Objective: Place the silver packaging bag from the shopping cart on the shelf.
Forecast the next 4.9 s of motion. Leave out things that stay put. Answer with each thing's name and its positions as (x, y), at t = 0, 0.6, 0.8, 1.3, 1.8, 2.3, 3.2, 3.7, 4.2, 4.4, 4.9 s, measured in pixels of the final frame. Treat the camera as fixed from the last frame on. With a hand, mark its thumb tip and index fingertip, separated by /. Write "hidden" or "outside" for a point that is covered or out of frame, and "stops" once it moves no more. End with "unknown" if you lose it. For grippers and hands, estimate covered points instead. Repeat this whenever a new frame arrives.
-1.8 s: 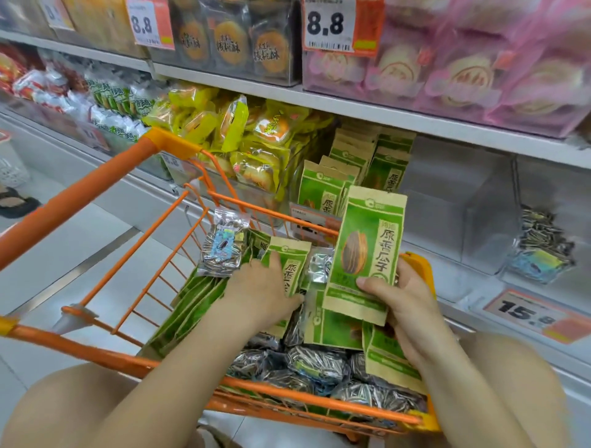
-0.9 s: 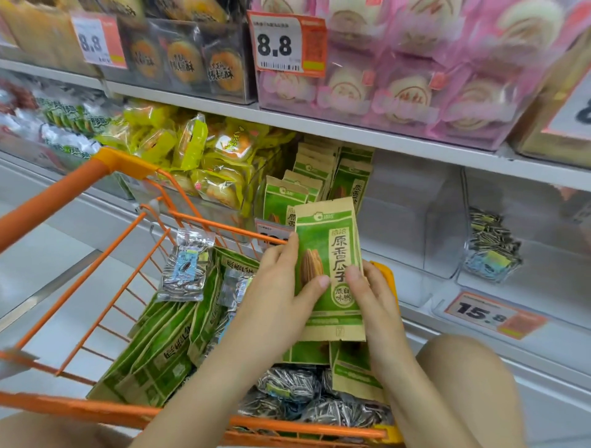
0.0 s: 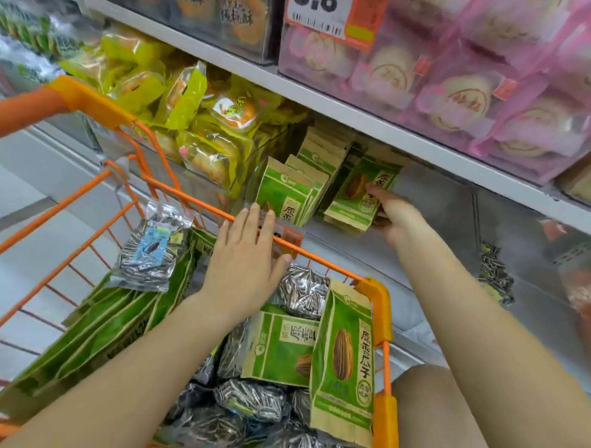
green sunflower seed bag: (362, 199) (348, 205) (355, 192) (353, 189) (350, 187) (352, 179) (354, 186) stops
green sunflower seed bag: (361, 194) (339, 206) (347, 196) (348, 194) (345, 189) (349, 182) (352, 237) stops
green sunflower seed bag: (344, 360) (344, 360) (344, 360) (344, 360) (344, 360) (344, 360) (340, 353) (349, 308) (395, 308) (376, 298) (405, 301)
green sunflower seed bag: (282, 349) (282, 349) (282, 349) (282, 349) (282, 349) (282, 349) (282, 349) (282, 349) (282, 349) (282, 349) (312, 353)
left hand: (292, 248)/(270, 204) (293, 255)/(272, 203) (289, 260)/(270, 210) (288, 259)/(270, 208) (281, 262)/(265, 214) (282, 261)/(266, 212) (348, 325)/(305, 334) (365, 311)/(318, 308) (234, 280)/(256, 239) (199, 272)/(214, 260) (292, 351)/(277, 292)
right hand: (361, 184)/(368, 194) (328, 208)/(339, 208) (336, 198)/(355, 189) (338, 201)/(369, 181) (332, 221)/(361, 188) (339, 205)/(361, 182) (388, 304)/(386, 271) (373, 312)/(361, 287) (409, 309)/(401, 296) (385, 300)/(378, 289) (418, 302)/(415, 294)

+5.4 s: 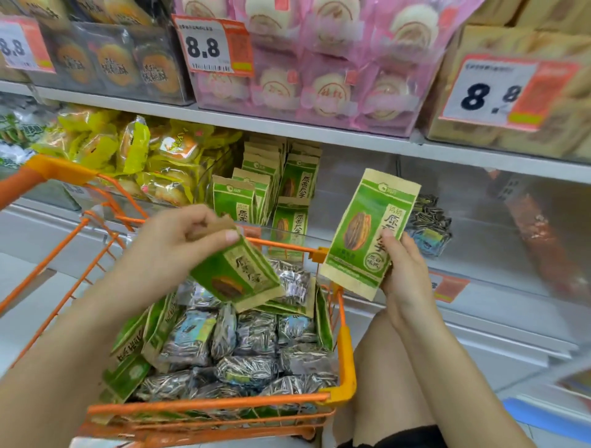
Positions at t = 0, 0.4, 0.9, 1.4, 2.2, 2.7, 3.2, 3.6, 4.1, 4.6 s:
green sunflower seed bag: (371, 234) (312, 311) (302, 276) (313, 196) (303, 198) (296, 195) (299, 188) (297, 192) (297, 190) (295, 188)
green sunflower seed bag: (235, 268) (298, 293) (298, 263) (301, 191) (287, 192) (278, 194) (280, 190) (277, 192) (278, 189) (274, 186)
left hand: (251, 234)/(227, 243) (301, 231)/(280, 243) (290, 245)/(294, 232) (262, 247)/(247, 220) (260, 247)/(245, 215) (258, 252)/(246, 219) (256, 257)/(245, 223) stops
right hand: (379, 231)/(373, 224) (296, 274)/(282, 268) (298, 258)/(287, 258) (309, 194)/(310, 196) (300, 200)/(304, 196) (287, 204)/(294, 196) (290, 198)/(333, 173) (291, 204)/(311, 166) (287, 217)/(309, 179) (281, 201)/(307, 179)

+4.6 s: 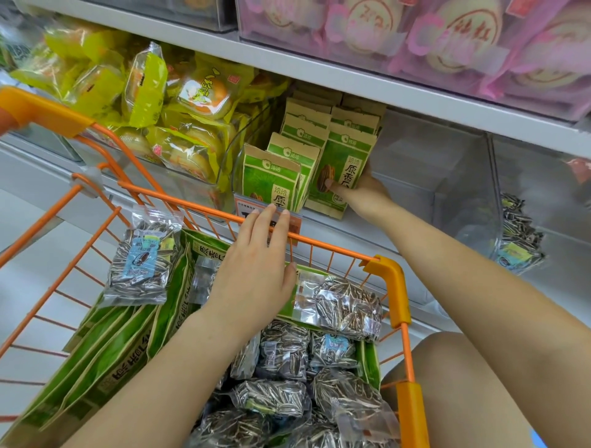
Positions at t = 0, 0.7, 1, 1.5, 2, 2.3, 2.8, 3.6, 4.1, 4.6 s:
green sunflower seed bag: (338, 172) (338, 201) stops
silver sunflower seed bag: (340, 306) (340, 306) (325, 300) (368, 261) (356, 266) (336, 275) (416, 315) (507, 260) (499, 260) (500, 265)
silver sunflower seed bag: (246, 357) (246, 357) (246, 357) (252, 345) (217, 306) (268, 286) (427, 313) (510, 271) (496, 274) (499, 278)
left hand: (293, 262)/(282, 213) (293, 248)/(285, 203) (264, 289)/(263, 248) (284, 350)/(242, 344) (182, 258)/(173, 287) (214, 233)/(226, 245) (417, 237)/(394, 236) (444, 282)/(407, 261) (435, 285)/(409, 262) (424, 284)/(410, 262)
right hand: (324, 181)/(357, 156) (377, 151)/(373, 166) (322, 331)/(330, 291) (351, 261)/(373, 231) (382, 257)/(351, 259) (359, 268)/(332, 272) (435, 348)/(404, 278) (521, 300)/(519, 239) (503, 295)/(551, 244) (518, 304)/(545, 254)

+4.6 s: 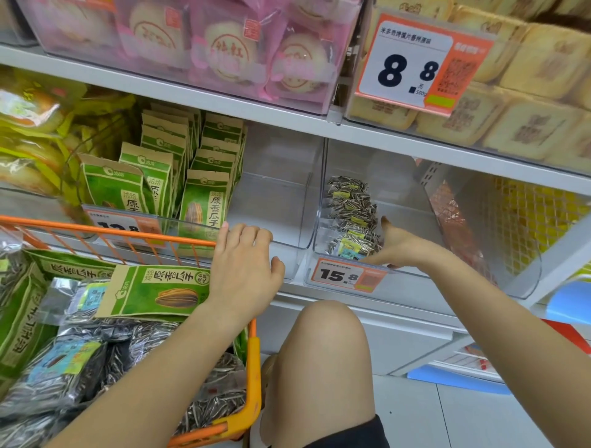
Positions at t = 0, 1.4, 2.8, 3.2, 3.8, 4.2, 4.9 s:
silver sunflower seed bag: (224, 374) (200, 341) (141, 271) (116, 262) (214, 230) (431, 225) (399, 212)
silver sunflower seed bag: outside outside outside (47, 273) (184, 214) (414, 217) (396, 216)
left hand: (275, 258)/(268, 242) (101, 333)/(122, 310) (14, 300)/outside (116, 295)/(70, 262) (174, 221)/(168, 186) (334, 220)/(308, 181) (318, 235)/(300, 220)
right hand: (359, 262)/(378, 221) (172, 295)/(185, 291) (105, 257)/(149, 258) (108, 249)/(118, 233) (171, 235)/(206, 216) (402, 240)/(430, 221) (401, 234)/(399, 196)

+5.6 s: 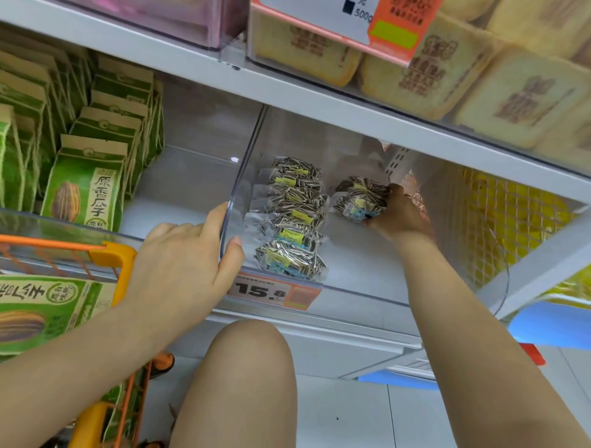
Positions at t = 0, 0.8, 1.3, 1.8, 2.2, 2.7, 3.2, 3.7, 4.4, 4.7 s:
silver sunflower seed bag: (363, 196) (351, 190) stops
silver sunflower seed bag: (358, 201) (346, 196) (347, 202) stops
silver sunflower seed bag: outside outside outside outside outside outside outside (16, 299) outside outside
left hand: (234, 238)/(219, 217) (233, 237)/(219, 218) (232, 237)/(219, 215) (107, 255)/(125, 239) outside outside outside outside outside outside
right hand: (364, 220)/(389, 190) (344, 213)/(381, 175) (381, 190)/(393, 161) (162, 288)/(142, 278) outside outside outside outside outside outside

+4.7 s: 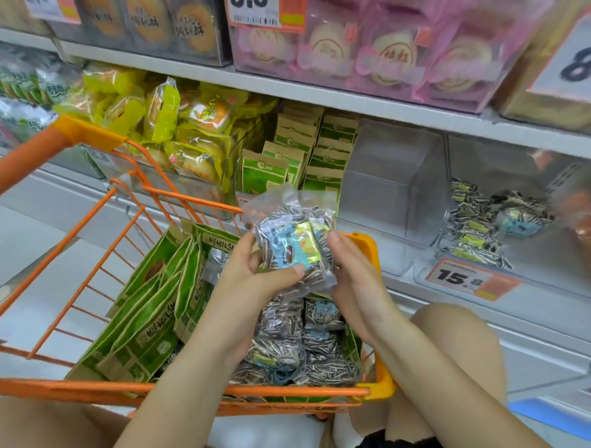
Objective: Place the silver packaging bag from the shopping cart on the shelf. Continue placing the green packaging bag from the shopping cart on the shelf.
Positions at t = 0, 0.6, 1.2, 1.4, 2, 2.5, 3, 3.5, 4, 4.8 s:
silver sunflower seed bag: (307, 238) (583, 244) outside (575, 253) (571, 256) (529, 240) (513, 232) (537, 224) hidden hidden
silver sunflower seed bag: (289, 244) (542, 254) (512, 246) (483, 253) (488, 257) (475, 251) stops
green sunflower seed bag: (189, 286) (189, 286) (189, 286) (189, 286) (189, 286) (189, 286) (189, 286) (189, 286) (162, 290) (167, 267)
left hand: (311, 273)/(285, 225) (557, 260)/(537, 222) (524, 237)/(525, 219) (501, 244)/(506, 231) (507, 257)/(459, 245) (479, 241)/(447, 242) (481, 242)/(447, 245) (450, 265)/(442, 263) (170, 275)/(166, 262) (148, 229)/(165, 233)
right hand: (317, 233)/(305, 231) outside/(568, 219) outside outside/(587, 241) (576, 246)/(574, 245) (538, 241)/(537, 225) (527, 250)/(554, 230) (522, 222)/(522, 210) (275, 266)/(272, 255) (231, 304)/(231, 218)

